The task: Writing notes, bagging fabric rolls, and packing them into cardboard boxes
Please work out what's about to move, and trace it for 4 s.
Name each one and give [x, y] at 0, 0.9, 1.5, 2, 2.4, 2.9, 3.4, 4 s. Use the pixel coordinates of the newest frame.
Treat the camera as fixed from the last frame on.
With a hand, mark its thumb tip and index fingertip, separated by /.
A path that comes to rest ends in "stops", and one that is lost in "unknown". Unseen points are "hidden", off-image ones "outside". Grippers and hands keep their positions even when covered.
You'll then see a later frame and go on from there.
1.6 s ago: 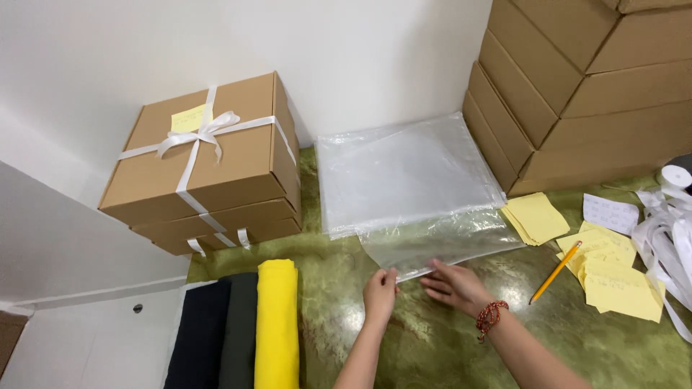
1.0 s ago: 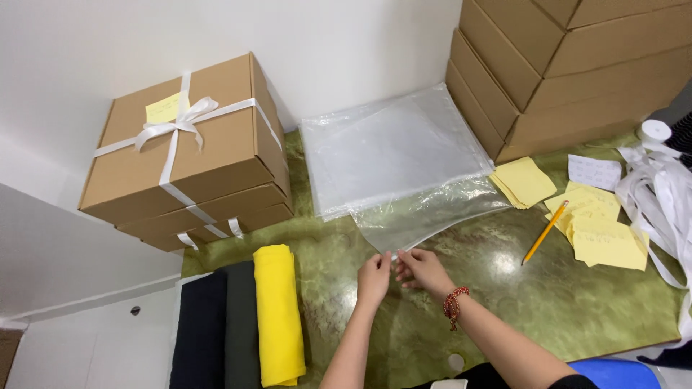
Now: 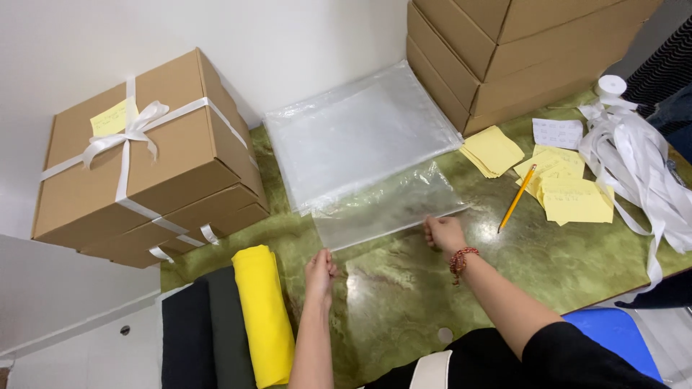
clear plastic zip bag: [373, 186] [383, 192] [379, 188] [380, 171] [369, 170] [353, 182] [355, 195] [355, 195]
yellow fabric roll: [264, 316] [264, 316] [264, 316] [264, 316] [264, 316] [264, 316] [263, 302] [307, 319]
left hand: [330, 252]/[329, 261] [397, 249]/[381, 240] [372, 255]/[370, 252] [365, 225]/[365, 226] [354, 215]/[350, 217] [366, 248]/[345, 234] [264, 300]/[240, 309] [320, 324]/[277, 314]
right hand: [425, 218]/[422, 228] [470, 198]/[469, 209] [475, 186]/[469, 198] [376, 224]/[376, 204] [340, 190]/[334, 150] [381, 244]/[349, 208] [375, 276]/[364, 259] [295, 308]/[303, 306]

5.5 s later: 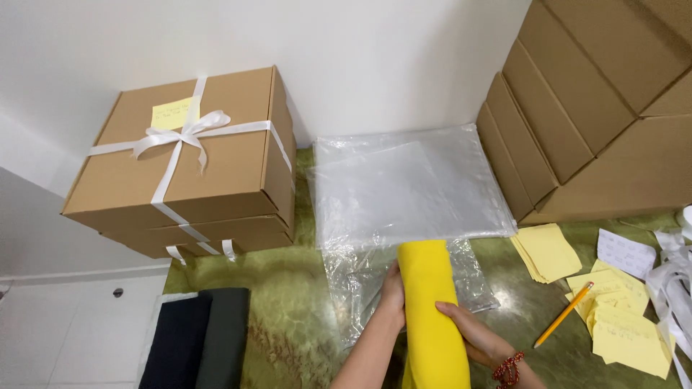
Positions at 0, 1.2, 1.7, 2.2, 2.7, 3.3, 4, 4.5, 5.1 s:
clear plastic zip bag: [384, 243] [381, 254] [385, 255] [390, 258] [391, 259] [419, 268] [403, 242] [386, 231] [388, 246]
yellow fabric roll: [432, 319] [468, 363] [480, 369] outside [441, 349] [406, 255] [380, 204] [345, 174] [359, 206]
left hand: [411, 267]/[414, 266] [360, 342]/[380, 326] [379, 332]/[388, 329] [370, 336]/[386, 318] [373, 345]/[401, 324] [368, 353]/[412, 334] [361, 302]/[361, 310] [355, 313]/[356, 317] [344, 320]/[346, 327]
right hand: [436, 305]/[422, 307] [463, 352]/[468, 320] [468, 350]/[479, 326] [439, 381]/[440, 342] [433, 318]/[439, 318] [412, 255]/[401, 249] [382, 215]/[381, 221] [357, 193]/[355, 192] [470, 298]/[469, 303]

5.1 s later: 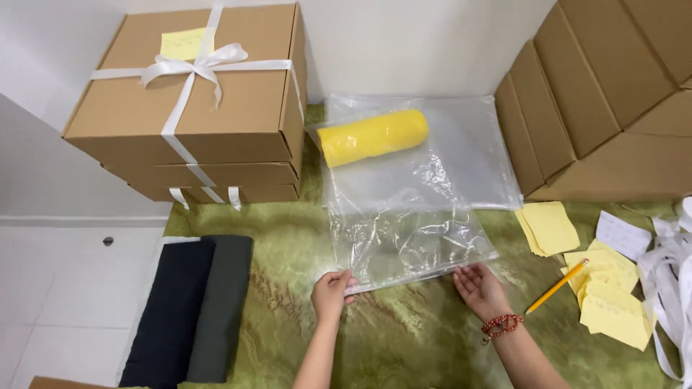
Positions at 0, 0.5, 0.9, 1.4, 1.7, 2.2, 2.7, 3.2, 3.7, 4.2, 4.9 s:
clear plastic zip bag: [398, 205] [397, 217] [401, 237] [400, 241] [404, 227] [392, 197] [389, 196] [389, 195] [394, 206] [395, 221] [397, 235]
yellow fabric roll: [373, 137] [373, 137] [373, 137] [373, 137] [373, 137] [375, 148] [380, 156] [378, 156] [378, 163] stops
left hand: [349, 272]/[350, 279] [338, 289]/[338, 285] [339, 327]/[335, 315] [356, 273]/[334, 236] [394, 231]/[385, 197] [377, 145]/[365, 125] [383, 158]/[373, 142] [382, 165]/[374, 137] [386, 200]/[377, 173] [379, 222]/[359, 189] [386, 284]/[373, 255]
right hand: [472, 263]/[471, 267] [492, 263]/[493, 269] [517, 287]/[506, 293] [473, 247]/[483, 228] [460, 184]/[467, 159] [387, 125]/[392, 105] [375, 137]/[380, 125] [389, 146]/[392, 134] [380, 193]/[384, 167] [418, 206]/[430, 185] [394, 287]/[402, 259]

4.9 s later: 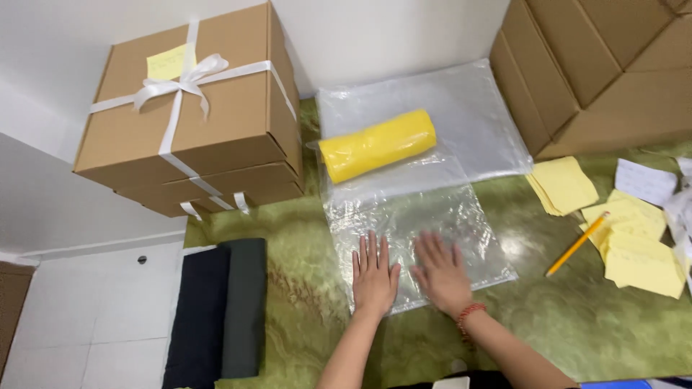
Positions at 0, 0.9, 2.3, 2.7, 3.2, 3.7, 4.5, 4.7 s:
clear plastic zip bag: [405, 216] [399, 220] [398, 214] [397, 210] [404, 218] [408, 216] [392, 160] [389, 132]
yellow fabric roll: [377, 145] [377, 145] [377, 145] [377, 145] [377, 145] [377, 145] [377, 145] [381, 130]
left hand: [400, 266]/[384, 238] [487, 272]/[471, 236] [449, 256]/[434, 266] [348, 292]/[342, 294] [333, 259]/[331, 257] [333, 230]/[322, 232] [309, 159]/[314, 158] [309, 127]/[319, 128]
right hand: [409, 268]/[414, 239] [507, 234]/[489, 234] [495, 211]/[487, 217] [499, 205]/[495, 205] [507, 205]/[494, 215] [480, 191]/[481, 190] [465, 113]/[462, 125] [470, 82]/[460, 96]

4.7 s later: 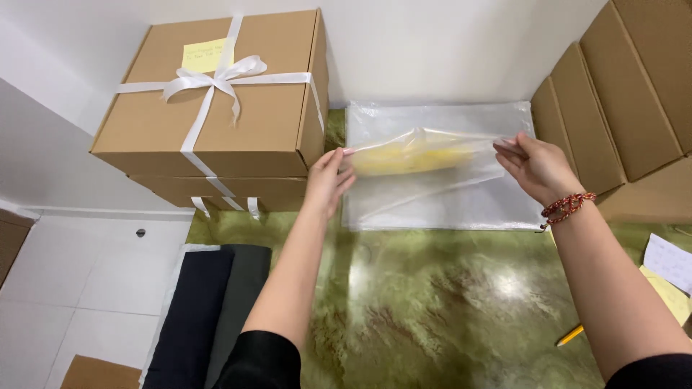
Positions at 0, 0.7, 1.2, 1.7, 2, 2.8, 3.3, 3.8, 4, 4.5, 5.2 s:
clear plastic zip bag: [424, 168] [443, 271] [433, 316] [440, 314] [437, 308] [445, 332] [446, 344] [455, 351] [453, 341] [453, 347] [460, 327]
yellow fabric roll: [411, 158] [426, 233] [423, 257] [422, 260] [421, 263] [440, 292] [442, 311] [447, 319] [447, 313] [446, 319] [449, 312]
left hand: [342, 149]/[352, 151] [342, 288]/[352, 277] [343, 347]/[348, 345] [344, 278]/[342, 276] [357, 259]/[358, 265] [374, 271]/[371, 273] [353, 286]/[360, 295] [375, 304]/[373, 308] [377, 309]/[379, 316] [373, 304]/[367, 296] [370, 280]/[368, 266]
right hand: [520, 132]/[506, 144] [548, 286]/[543, 289] [518, 364]/[519, 357] [508, 293]/[514, 291] [490, 256]/[495, 267] [494, 321]/[507, 274] [497, 337]/[501, 293] [535, 314]/[519, 302] [545, 307]/[537, 311] [525, 312]/[529, 311] [561, 307]/[561, 290]

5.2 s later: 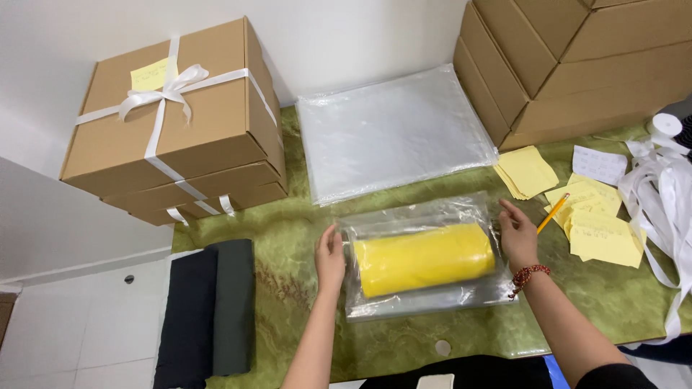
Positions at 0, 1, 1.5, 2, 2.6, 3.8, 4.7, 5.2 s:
clear plastic zip bag: [424, 257] [426, 271] [430, 270] [431, 270] [432, 268] [428, 272] [423, 268] [422, 263]
yellow fabric roll: [424, 260] [428, 278] [428, 276] [430, 274] [431, 272] [426, 282] [424, 277] [423, 271]
left hand: [337, 237]/[335, 227] [375, 272]/[364, 285] [350, 230]/[354, 241] [349, 222]/[346, 222] [372, 238]/[363, 242] [351, 228]/[347, 228] [417, 255]/[406, 235] [419, 247]/[410, 221]
right hand: [501, 216]/[500, 204] [483, 247]/[492, 261] [492, 227]/[491, 232] [493, 227]/[491, 230] [483, 227]/[488, 234] [511, 222]/[505, 228] [432, 247]/[435, 227] [428, 246]/[429, 221]

